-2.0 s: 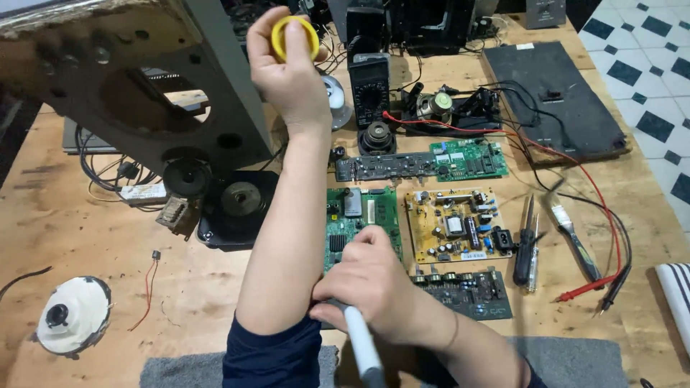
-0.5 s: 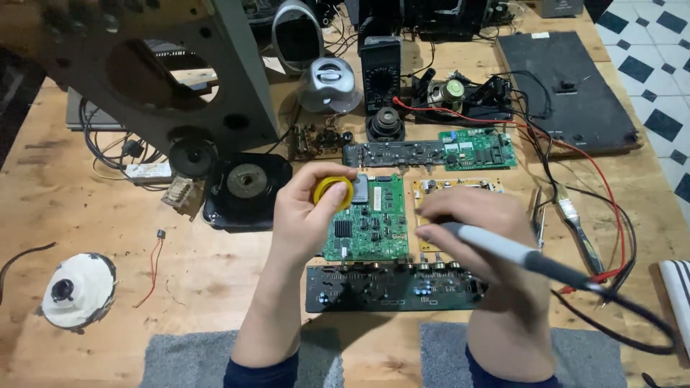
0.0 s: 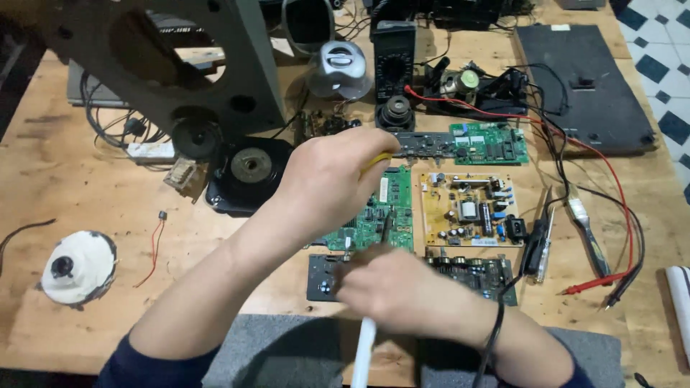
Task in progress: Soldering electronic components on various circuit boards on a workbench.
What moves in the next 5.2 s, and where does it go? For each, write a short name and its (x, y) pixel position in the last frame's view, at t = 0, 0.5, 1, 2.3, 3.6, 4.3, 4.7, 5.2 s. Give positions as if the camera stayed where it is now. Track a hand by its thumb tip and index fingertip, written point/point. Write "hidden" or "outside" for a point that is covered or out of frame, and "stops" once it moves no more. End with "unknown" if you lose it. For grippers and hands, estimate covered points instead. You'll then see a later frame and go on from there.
yellow solder wire spool: (376, 162) (359, 189) (316, 195) (339, 191) (343, 160) (334, 159) (340, 162) (345, 163)
gray soldering iron with black cord: (369, 323) (343, 337) (371, 347) (337, 327) (640, 144) (465, 150) (417, 154) (415, 156)
left hand: (383, 159)/(393, 147) (378, 186)/(382, 171) (335, 185)/(337, 173) (357, 183)/(362, 166) (350, 153)/(348, 142) (341, 151)/(337, 138) (341, 151)/(345, 145) (348, 153)/(348, 146)
right hand: (346, 293)/(356, 297) (314, 317)/(301, 313) (361, 328)/(336, 313) (301, 312)/(309, 299) (579, 122)/(577, 123) (423, 154)/(431, 142) (398, 154)/(399, 142) (397, 157)/(397, 144)

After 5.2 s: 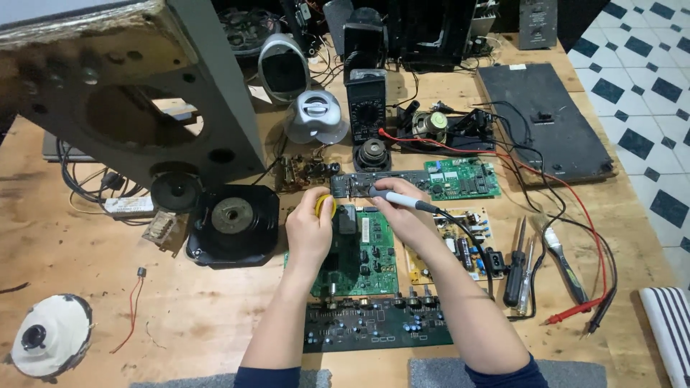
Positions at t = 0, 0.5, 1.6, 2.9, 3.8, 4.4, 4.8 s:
yellow solder wire spool: (326, 207) (327, 208) (341, 212) stops
gray soldering iron with black cord: (392, 197) (395, 202) (408, 198) stops
left hand: (328, 197)/(327, 190) (330, 199)/(329, 192) (346, 207)/(345, 199) stops
right hand: (375, 198)/(374, 186) (373, 203)/(375, 191) (386, 198)/(387, 188) stops

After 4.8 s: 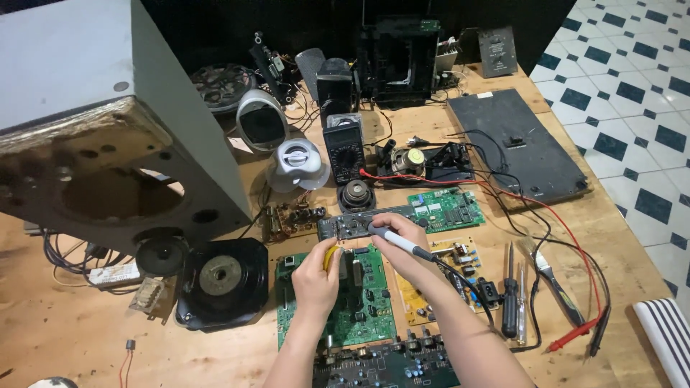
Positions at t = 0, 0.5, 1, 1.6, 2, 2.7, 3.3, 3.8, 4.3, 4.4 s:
yellow solder wire spool: (332, 258) (332, 259) (333, 258) (333, 259) (328, 258) (333, 258) (327, 260) (328, 256) (337, 244) (339, 243)
gray soldering iron with black cord: (392, 237) (402, 234) (397, 238) (395, 238) (397, 239) (397, 240) (393, 243) (403, 242) (409, 230) (406, 230)
left hand: (337, 251)/(335, 241) (338, 252)/(337, 243) (339, 253)/(338, 244) (338, 253)/(337, 243) (334, 251)/(333, 243) (339, 253)/(337, 245) (334, 253)/(333, 245) (335, 247)/(335, 241) (343, 237)/(342, 228) (345, 237)/(345, 228)
right hand: (375, 238)/(372, 227) (381, 237)/(380, 226) (380, 241)/(375, 230) (377, 243)/(372, 232) (378, 243)/(373, 234) (380, 243)/(374, 235) (377, 243)/(371, 235) (381, 242)/(377, 232) (384, 231)/(387, 220) (382, 234)/(383, 222)

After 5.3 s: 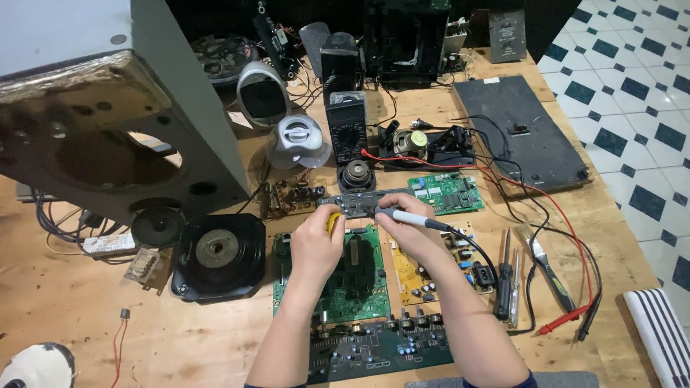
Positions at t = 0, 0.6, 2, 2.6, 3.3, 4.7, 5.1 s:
gray soldering iron with black cord: (401, 217) (398, 218) (402, 217) (409, 213) (418, 212) stops
right hand: (378, 217)/(380, 207) (377, 218)/(378, 208) (384, 216)/(380, 207) (386, 215)/(386, 205) (391, 212)/(394, 203) stops

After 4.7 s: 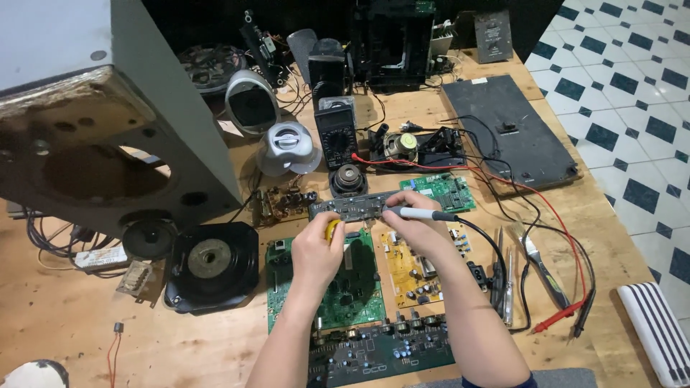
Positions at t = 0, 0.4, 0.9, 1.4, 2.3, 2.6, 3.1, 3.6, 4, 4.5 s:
yellow solder wire spool: (333, 230) (338, 233) (344, 234) (347, 234) (345, 235) (346, 235) (348, 235) (355, 239) stops
left hand: (340, 225)/(341, 217) (345, 228)/(345, 220) (350, 229)/(352, 220) (352, 231)/(354, 222) (352, 231)/(353, 222) (352, 231)/(354, 222) (355, 232)/(357, 224) (359, 237)/(362, 227) stops

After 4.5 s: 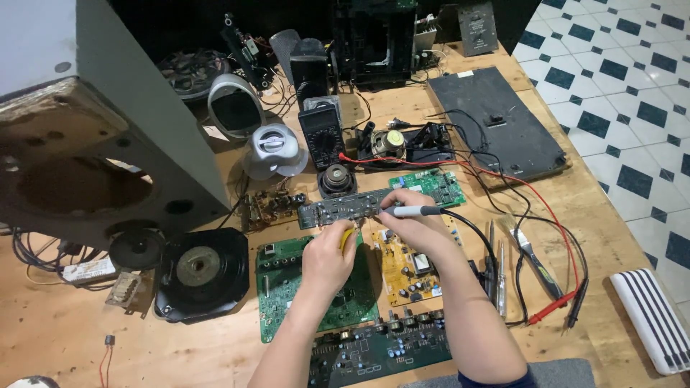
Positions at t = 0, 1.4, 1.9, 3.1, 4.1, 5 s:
yellow solder wire spool: (347, 239) (351, 236) (334, 240) (349, 272) (345, 230) (344, 231)
gray soldering iron with black cord: (401, 211) (405, 210) (439, 202) (471, 231) (437, 196) (418, 202)
left hand: (352, 237)/(353, 227) (355, 235)/(357, 226) (337, 231)/(343, 221) (349, 256)/(356, 249) (347, 226)/(349, 214) (345, 227)/(346, 216)
right hand: (384, 214)/(380, 210) (387, 210)/(386, 206) (404, 193)/(405, 200) (429, 226)/(429, 231) (413, 183)/(405, 191) (393, 190)/(393, 195)

